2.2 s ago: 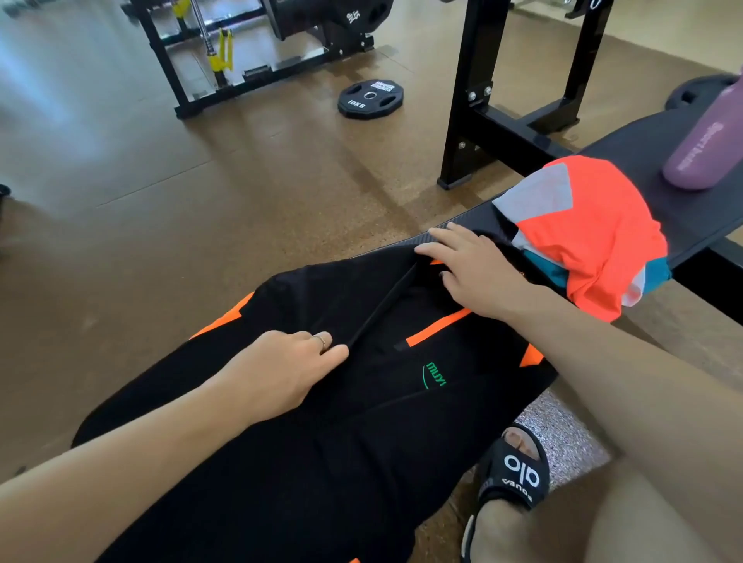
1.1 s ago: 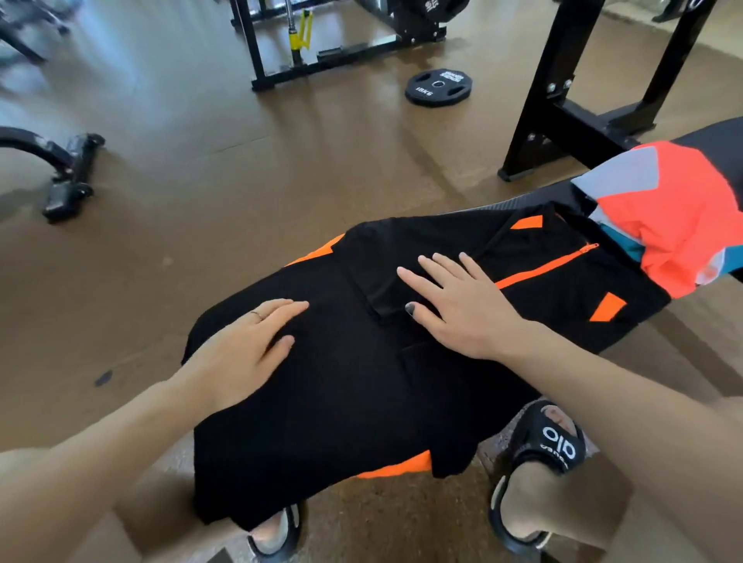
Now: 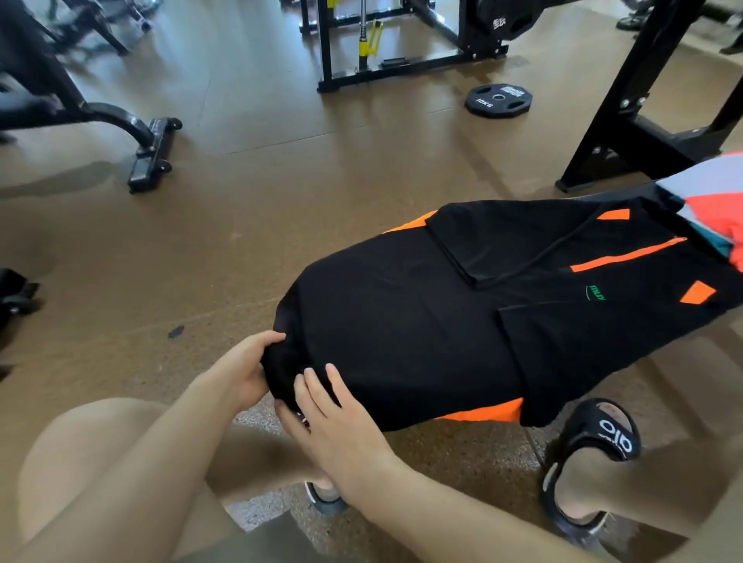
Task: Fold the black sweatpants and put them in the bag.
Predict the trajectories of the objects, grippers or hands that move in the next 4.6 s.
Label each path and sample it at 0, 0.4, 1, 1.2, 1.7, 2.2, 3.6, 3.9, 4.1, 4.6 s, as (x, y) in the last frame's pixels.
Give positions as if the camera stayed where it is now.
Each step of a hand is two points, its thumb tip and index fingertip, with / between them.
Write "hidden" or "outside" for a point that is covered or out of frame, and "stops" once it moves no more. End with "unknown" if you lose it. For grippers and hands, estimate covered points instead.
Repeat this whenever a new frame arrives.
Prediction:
black garment with orange trim: (482, 308) (483, 308) (484, 306) (485, 304) (481, 307) (480, 307) (462, 313) (460, 317) (478, 309) (561, 316)
left hand: (289, 342)/(300, 346) (275, 349)/(289, 352) (287, 320)/(287, 308) (289, 315)/(299, 291) (280, 329)/(287, 331) (277, 337)/(275, 334) (267, 275)/(263, 271) (272, 266)/(266, 251) (314, 208)/(309, 193) (529, 150)/(535, 141)
right hand: (326, 455)/(293, 388) (322, 426)/(289, 373) (364, 357)/(335, 321) (358, 387)/(320, 331) (296, 410)/(264, 365) (288, 491)/(289, 467) unknown

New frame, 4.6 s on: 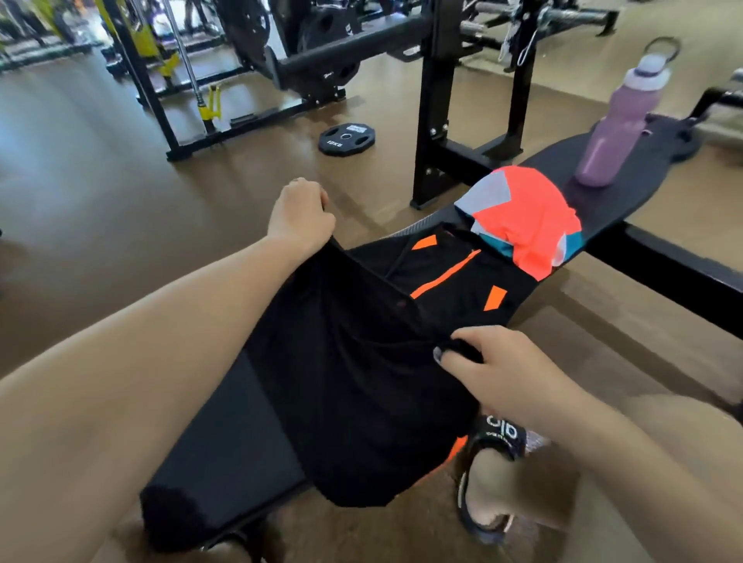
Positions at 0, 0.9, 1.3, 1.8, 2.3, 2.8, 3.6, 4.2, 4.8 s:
black garment with orange trim: (377, 366) (386, 336) (387, 329) (397, 325) (414, 320) (423, 322) (404, 328) (405, 329) (358, 346)
left hand: (318, 214)/(324, 203) (370, 244)/(382, 221) (404, 253)/(420, 244) (415, 246)/(421, 243) (444, 212)/(446, 214) (450, 210)/(457, 206) (308, 293)/(265, 290) (342, 326)/(344, 319) (245, 300)/(261, 299)
right hand: (437, 346)/(470, 372) (451, 292)/(468, 272) (462, 293)/(474, 290) (485, 289)/(501, 282) (527, 283)/(524, 285) (544, 272)/(545, 275) (459, 257)/(476, 233) (461, 257)/(475, 251) (437, 245)/(427, 238)

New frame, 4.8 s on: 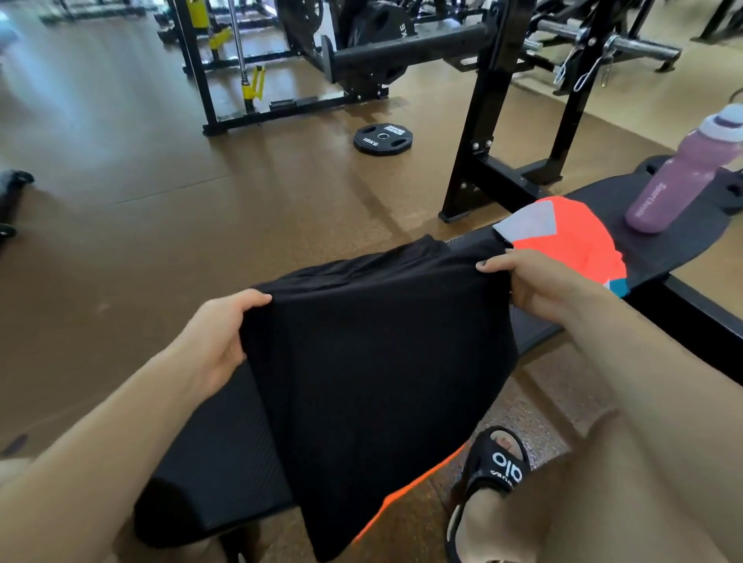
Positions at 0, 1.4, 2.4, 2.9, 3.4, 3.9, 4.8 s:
black garment with orange trim: (377, 366) (318, 396) (324, 398) (315, 396) (316, 403) (320, 403) (319, 395)
left hand: (268, 299)/(285, 300) (209, 503)/(186, 506) (214, 350)/(222, 313) (206, 345)/(200, 355) (198, 392)/(186, 389) (217, 321)/(212, 301) (230, 346)/(208, 336)
right hand: (476, 272)/(464, 262) (443, 384)/(451, 369) (369, 308)/(350, 304) (351, 322)/(346, 320) (350, 336)/(351, 335) (342, 305)/(340, 312) (354, 304)/(343, 305)

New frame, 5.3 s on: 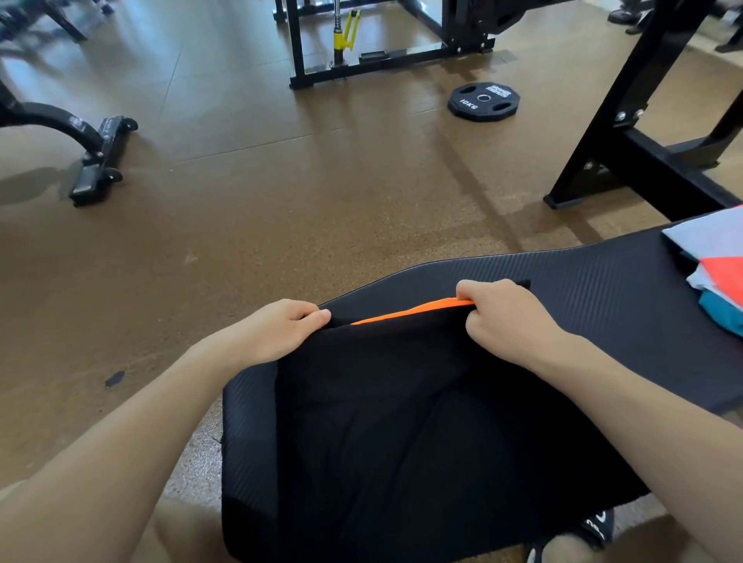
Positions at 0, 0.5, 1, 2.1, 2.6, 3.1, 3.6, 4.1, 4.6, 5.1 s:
black garment with orange trim: (432, 430) (432, 422) (417, 432) (424, 429) (434, 429) (433, 426) (431, 419) (425, 424) (460, 411) (529, 407)
left hand: (329, 310)/(321, 340) (324, 324)/(316, 343) (349, 366)/(347, 320) (286, 424)/(294, 377) (372, 369)/(365, 322) (375, 366)/(359, 316) (353, 353)/(316, 307) (326, 389)/(256, 378) (328, 370)/(301, 308) (365, 302)/(375, 305)
right hand: (483, 308)/(471, 313) (480, 285)/(487, 282) (442, 357)/(432, 315) (499, 453)/(494, 383) (551, 435)/(563, 376) (498, 333)/(508, 294) (500, 308)/(510, 271) (436, 409)/(432, 345) outside/(340, 471) (510, 481)/(498, 436)

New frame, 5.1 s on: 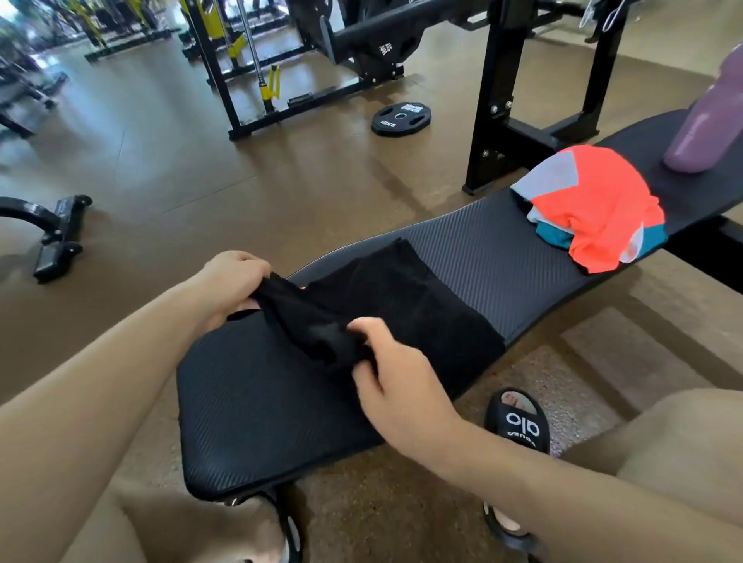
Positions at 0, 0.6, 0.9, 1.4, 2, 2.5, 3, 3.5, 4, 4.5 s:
black garment with orange trim: (389, 319) (420, 331) (430, 326) (405, 324) (415, 332) (427, 331) (443, 344) (432, 337) (424, 336) (419, 335)
left hand: (266, 276)/(275, 277) (399, 234)/(398, 240) (391, 260)/(397, 222) (383, 269)/(357, 223) (383, 267)/(378, 246) (392, 263)/(401, 233) (416, 336)/(433, 299) (398, 286)/(396, 284) (414, 273)/(394, 284) (391, 256)/(396, 274)
right hand: (360, 358)/(346, 330) (492, 342)/(483, 345) (525, 333)/(530, 313) (441, 326)/(433, 291) (431, 309)/(432, 272) (447, 256)/(445, 257) (449, 275)/(463, 238) (440, 301)/(445, 286) (435, 282)/(416, 254) (431, 285)/(418, 247)

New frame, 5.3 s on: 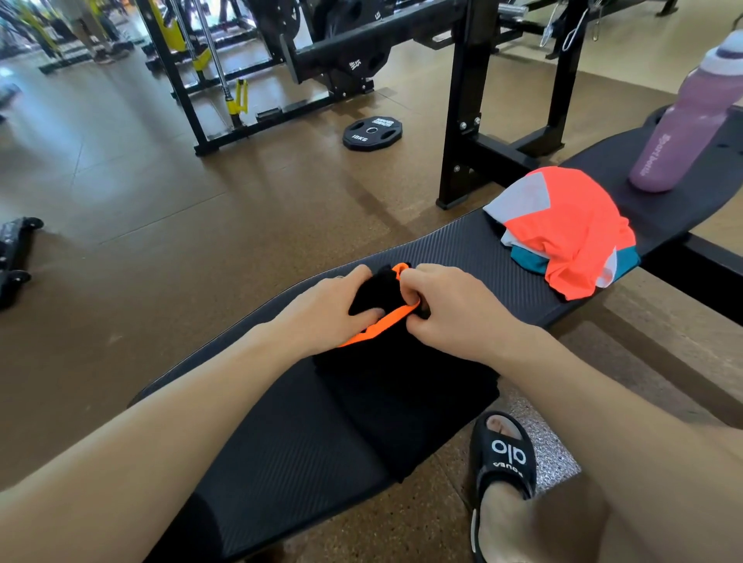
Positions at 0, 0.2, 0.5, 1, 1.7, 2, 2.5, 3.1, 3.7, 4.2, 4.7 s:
black garment with orange trim: (401, 377) (402, 377) (404, 379) (406, 380) (439, 401) (427, 386) (411, 351) (412, 367) (410, 362) (430, 374) (644, 446)
left hand: (385, 306)/(374, 291) (376, 306)/(375, 290) (396, 304)/(374, 305) (358, 312)/(365, 285) (471, 455)/(425, 384) (396, 385)/(376, 327) (335, 328)/(347, 307) (421, 402)/(398, 359) (394, 365)/(375, 349) (408, 373)/(414, 349) (557, 380)/(576, 357)
right hand: (410, 313)/(415, 308) (408, 306)/(416, 297) (409, 289)/(421, 288) (412, 309)/(404, 293) (465, 372)/(433, 337) (426, 311)/(415, 293) (425, 285)/(411, 269) (473, 366)/(437, 318) (420, 365)/(411, 319) (439, 374)/(416, 285) (673, 477)/(650, 407)

